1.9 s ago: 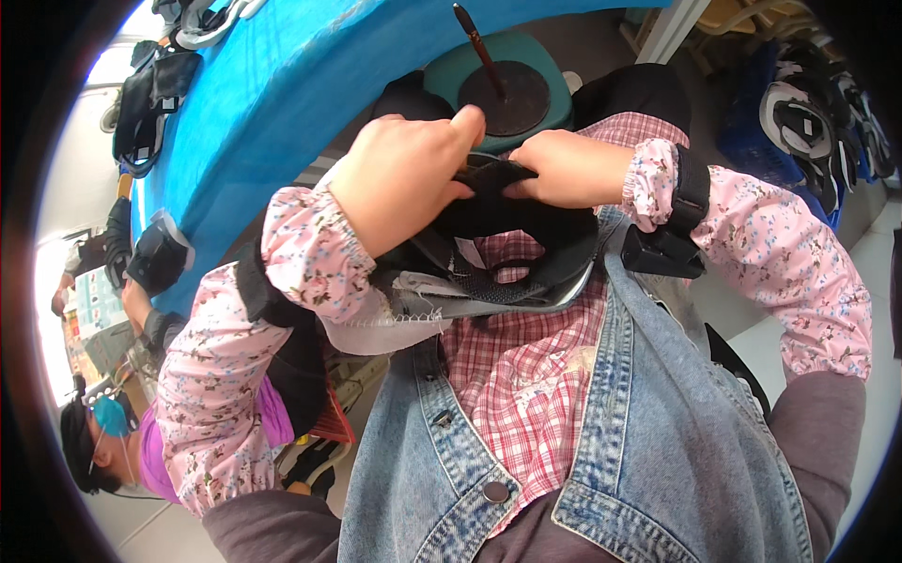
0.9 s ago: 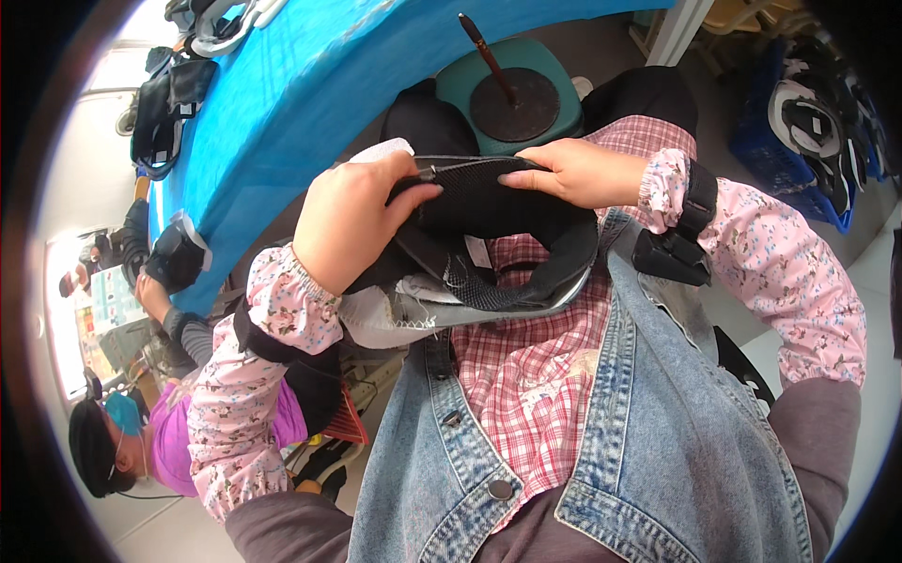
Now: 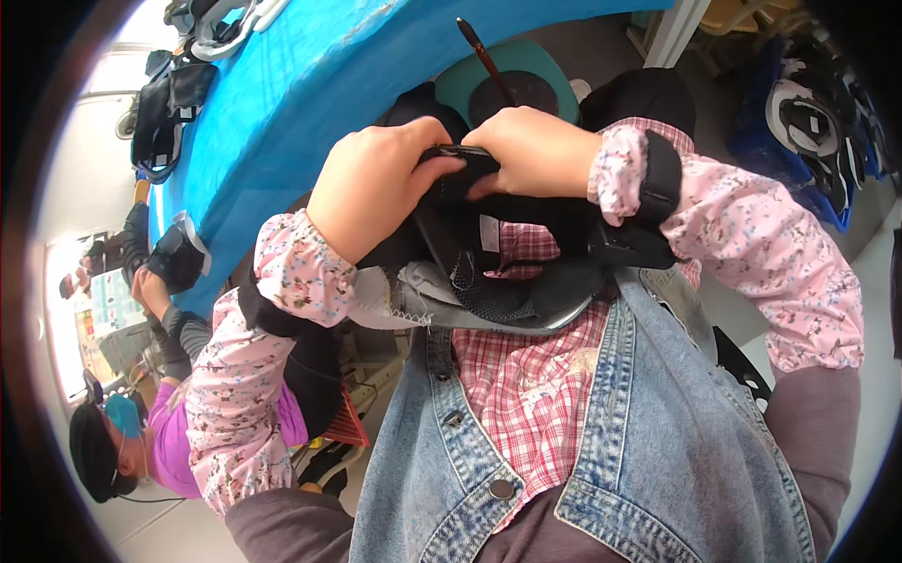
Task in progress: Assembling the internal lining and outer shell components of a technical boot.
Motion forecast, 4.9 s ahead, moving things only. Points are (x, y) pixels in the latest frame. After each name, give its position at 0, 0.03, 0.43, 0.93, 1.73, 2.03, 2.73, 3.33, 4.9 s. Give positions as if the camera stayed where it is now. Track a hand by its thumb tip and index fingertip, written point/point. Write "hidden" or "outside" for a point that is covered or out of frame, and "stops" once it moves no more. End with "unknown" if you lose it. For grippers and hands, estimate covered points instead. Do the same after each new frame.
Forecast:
black and gray boot upper with lining: (479, 246) (479, 245) (469, 230) (435, 126) outside outside (323, 22) (301, 6) (494, 255)
left hand: (451, 164)/(439, 139) (450, 171)/(439, 138) (409, 153)/(385, 110) (215, 92)/(217, 72) (283, 61)/(286, 25) (340, 70)/(318, 35) (338, 73)/(323, 45) (275, 109)/(274, 93) (416, 273)/(406, 224)
right hand: (478, 185)/(481, 162) (479, 184)/(483, 162) (467, 176)/(497, 161) (478, 88)/(485, 103) (312, 80)/(315, 69) (358, 59)/(322, 27) (380, 57)/(342, 20) (383, 23)/(346, 25) (442, 209)/(428, 150)

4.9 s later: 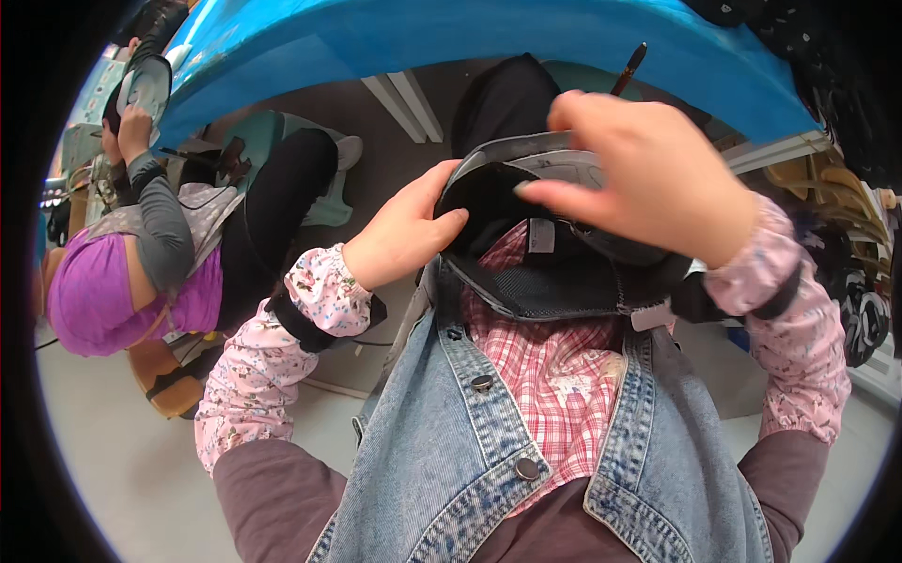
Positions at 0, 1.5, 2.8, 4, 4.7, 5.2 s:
black and gray boot upper with lining: (557, 236) (565, 249) (552, 88) outside outside outside
left hand: (466, 210)/(474, 163) (479, 218)/(473, 209) (453, 144)/(460, 134) (512, 117)/(534, 87) (491, 30)/outside (513, 40)/(529, 18)
right hand: (553, 176)/(580, 128) (514, 178)/(546, 163) (560, 224)/(544, 131) (594, 114)/(598, 107) (658, 42)/(653, 17) (645, 55)/(634, 26)

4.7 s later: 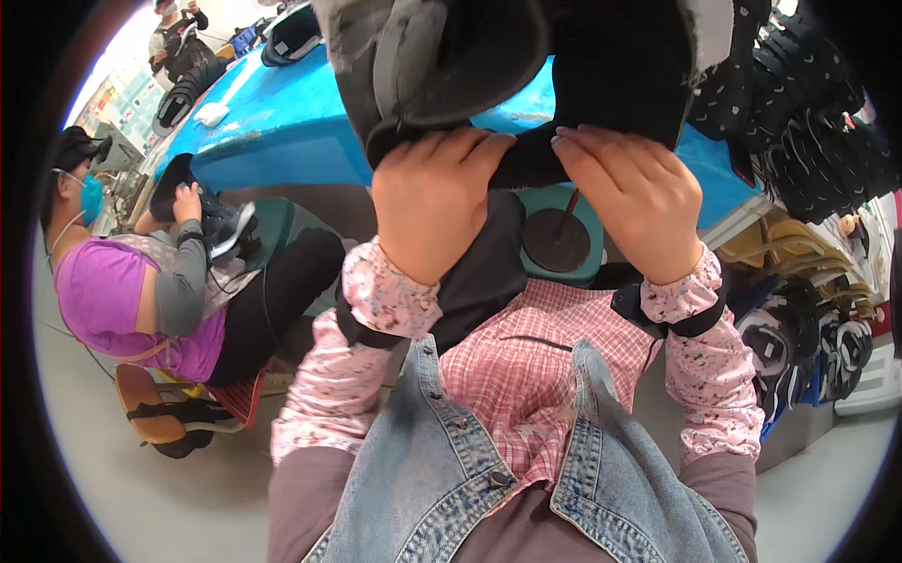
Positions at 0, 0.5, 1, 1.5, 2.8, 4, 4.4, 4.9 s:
black and gray boot upper with lining: (521, 70) (542, 60) (528, 193) (508, 320) (519, 341) stops
left hand: (478, 165)/(503, 138) (492, 170)/(503, 153) (451, 188)/(445, 159) (462, 270)/(450, 280) (481, 283)/(452, 296) (493, 279)/(468, 275) (491, 283)/(472, 282) (490, 311)/(467, 289)
right hand: (584, 163)/(578, 147) (579, 174)/(569, 154) (492, 302)/(488, 275) (498, 302)/(522, 273) (513, 292)/(545, 267) (520, 295)/(546, 278) (522, 287)/(551, 266) (526, 297)/(559, 283)

